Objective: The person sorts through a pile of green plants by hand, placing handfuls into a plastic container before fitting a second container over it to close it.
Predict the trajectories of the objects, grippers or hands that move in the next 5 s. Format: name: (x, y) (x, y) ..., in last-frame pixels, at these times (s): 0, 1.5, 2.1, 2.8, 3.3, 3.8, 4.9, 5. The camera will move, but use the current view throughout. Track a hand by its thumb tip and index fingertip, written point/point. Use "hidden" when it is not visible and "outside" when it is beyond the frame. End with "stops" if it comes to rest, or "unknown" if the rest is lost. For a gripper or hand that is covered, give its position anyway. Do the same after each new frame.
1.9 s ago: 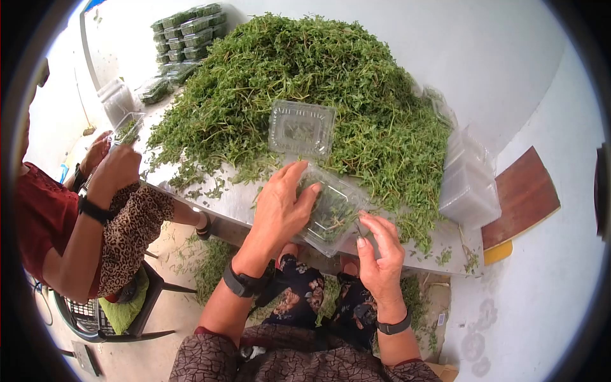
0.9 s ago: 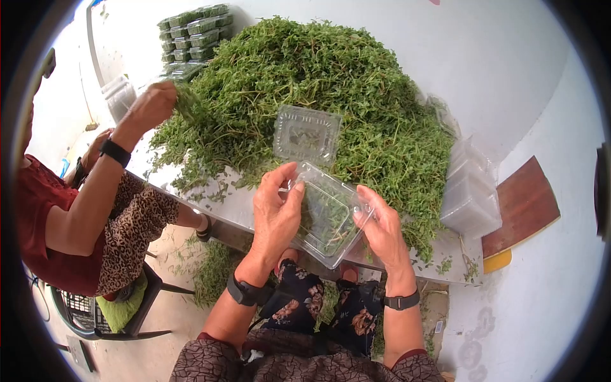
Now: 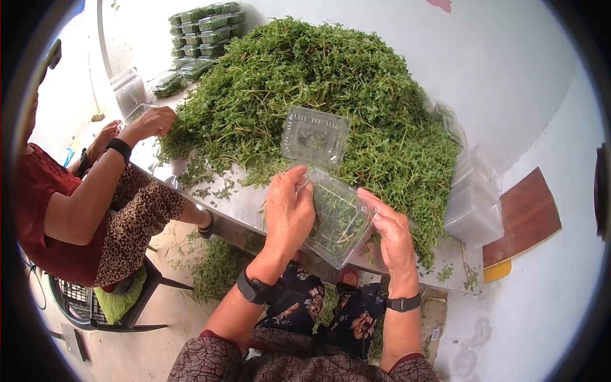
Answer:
clear clamshell container filled with greens: (336, 217) (329, 225) (326, 227) (326, 226) (329, 228) (326, 242) (337, 238) (334, 236)
left hand: (306, 184)/(301, 169) (309, 194)/(304, 174) (301, 198)/(302, 185) (306, 193)/(306, 182) (308, 193)/(307, 181) (302, 212)/(297, 195) (294, 236)/(300, 223) (296, 239)/(300, 227)
right hand: (376, 219)/(359, 196) (361, 239)/(360, 213) (352, 252)/(351, 202) (360, 244)/(346, 217) (370, 219)/(361, 211) (366, 241)/(369, 237) (379, 252)/(388, 234) (375, 253)/(385, 235)

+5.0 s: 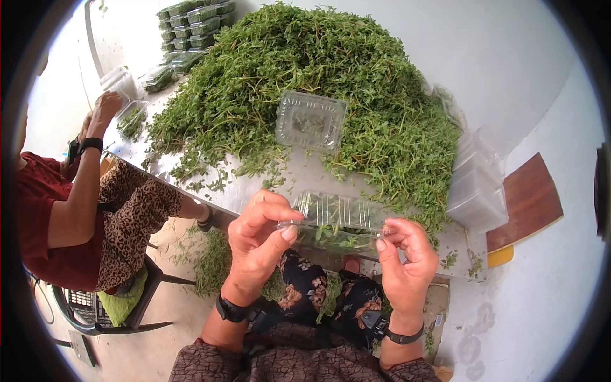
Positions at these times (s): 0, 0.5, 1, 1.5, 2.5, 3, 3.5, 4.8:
clear clamshell container filled with greens: (334, 225) (332, 225) (333, 227) (333, 226) (334, 224) (334, 227) (333, 225) (298, 204)
left hand: (293, 231)/(298, 217) (293, 236)/(292, 217) (294, 236)/(291, 215) (290, 232)/(289, 213) (293, 229)/(286, 214) (291, 232)/(285, 221) (292, 228)/(285, 217) (298, 250)/(269, 201)
right hand: (377, 242)/(388, 223) (371, 242)/(383, 226) (375, 243)/(383, 227) (378, 241)/(384, 230) (379, 237)/(385, 231) (380, 241)/(385, 236) (379, 238)/(385, 235) (334, 232)/(327, 235)

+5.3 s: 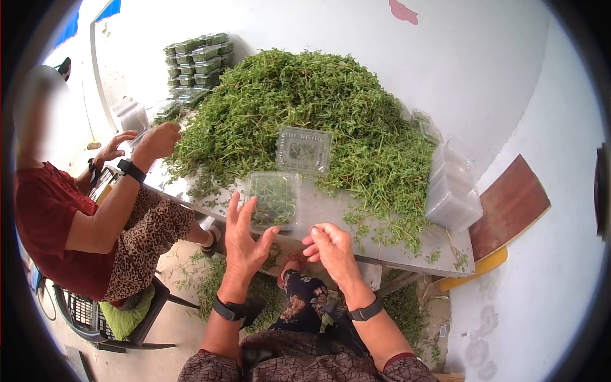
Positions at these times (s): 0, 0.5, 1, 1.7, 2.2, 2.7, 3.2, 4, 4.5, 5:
clear clamshell container filled with greens: (271, 200) (262, 188) (253, 176) (247, 178) stops
empty clear clamshell container: (304, 151) (304, 151) (304, 151) (304, 151) (304, 149) (296, 152) (304, 157) (315, 222) (319, 227) (327, 226)
left hand: (276, 228)/(254, 198) (260, 214)/(251, 190) (265, 203)/(267, 190) (297, 216)/(293, 205) (295, 216)/(291, 206) (296, 214)/(291, 205) (297, 214)/(291, 206) (273, 206)/(277, 184) (276, 217)/(288, 200) (287, 230)/(297, 209)
right hand: (313, 228)/(307, 232) (335, 236)/(329, 237) (333, 240)/(327, 237) (340, 199)/(341, 189) (330, 153)/(337, 147) (316, 161)/(319, 155) (326, 159)/(325, 158) (354, 240)/(353, 222) (357, 243)/(359, 225) (364, 242)/(368, 220)

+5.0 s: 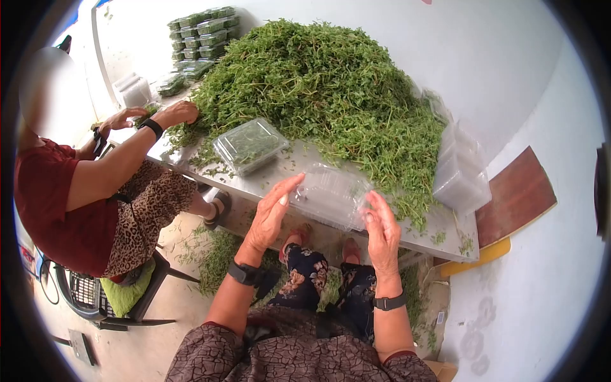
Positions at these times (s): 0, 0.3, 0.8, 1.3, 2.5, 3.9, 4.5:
empty clear clamshell container: (330, 196) (332, 196) (330, 197) (328, 197) (334, 193) (332, 189) (336, 183)
left hand: (288, 199)/(300, 177) (303, 215)/(300, 178) (304, 218)/(298, 178) (293, 216)/(299, 182) (310, 219)/(296, 182) (309, 208)/(290, 167) (330, 211)/(310, 170)
right hand: (369, 215)/(373, 192) (368, 218)/(374, 190) (365, 226)/(372, 193) (364, 227)/(373, 194) (367, 216)/(377, 191) (358, 217)/(366, 195) (357, 212)/(366, 193)

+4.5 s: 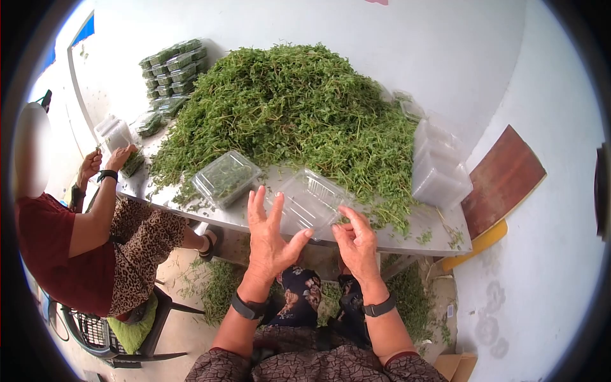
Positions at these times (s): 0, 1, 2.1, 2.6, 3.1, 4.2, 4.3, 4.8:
empty clear clamshell container: (307, 203) (310, 203) (311, 201) (307, 193) (298, 188) (293, 190) (293, 191) (292, 195)
left hand: (307, 230)/(281, 195) (325, 230)/(307, 193) (321, 224)/(303, 200) (284, 203)/(275, 187) (280, 204)/(270, 191) (291, 213)/(274, 191) stops
right hand: (334, 228)/(341, 207) (342, 234)/(338, 210) (344, 237)/(336, 214) (341, 238)/(337, 214) (337, 241)/(339, 214) (347, 238)/(350, 218) stops

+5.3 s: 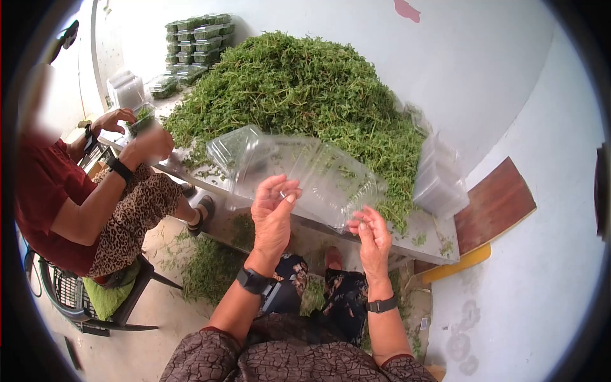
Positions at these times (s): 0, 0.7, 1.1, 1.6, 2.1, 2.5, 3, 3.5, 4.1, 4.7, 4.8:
empty clear clamshell container: (305, 180) (292, 212) (294, 213) (303, 182) (291, 177) (298, 179) (299, 173) (301, 176) (301, 174) (308, 175) (307, 176)
small green plant sprig: hidden hidden hidden hidden hidden hidden hidden (396, 166) (379, 169) (420, 166) (415, 164)
left hand: (293, 197)/(283, 176) (261, 206)/(253, 195) (259, 210)/(249, 201) (289, 200)/(283, 184) (282, 193)/(276, 184) (283, 188)/(279, 181) (286, 186)/(278, 177) (290, 191)/(278, 180) (293, 189)/(280, 177) (304, 196)/(286, 176) (302, 197)/(285, 177)
right hand: (361, 222)/(364, 205) (403, 225)/(399, 200) (355, 262)/(371, 211) (364, 200)/(362, 192) (381, 210)/(390, 197) (396, 222)/(398, 220) (396, 191)/(400, 180) (396, 172)/(396, 166) (380, 176)/(383, 172) (415, 165)/(413, 165) (411, 161)/(409, 162)

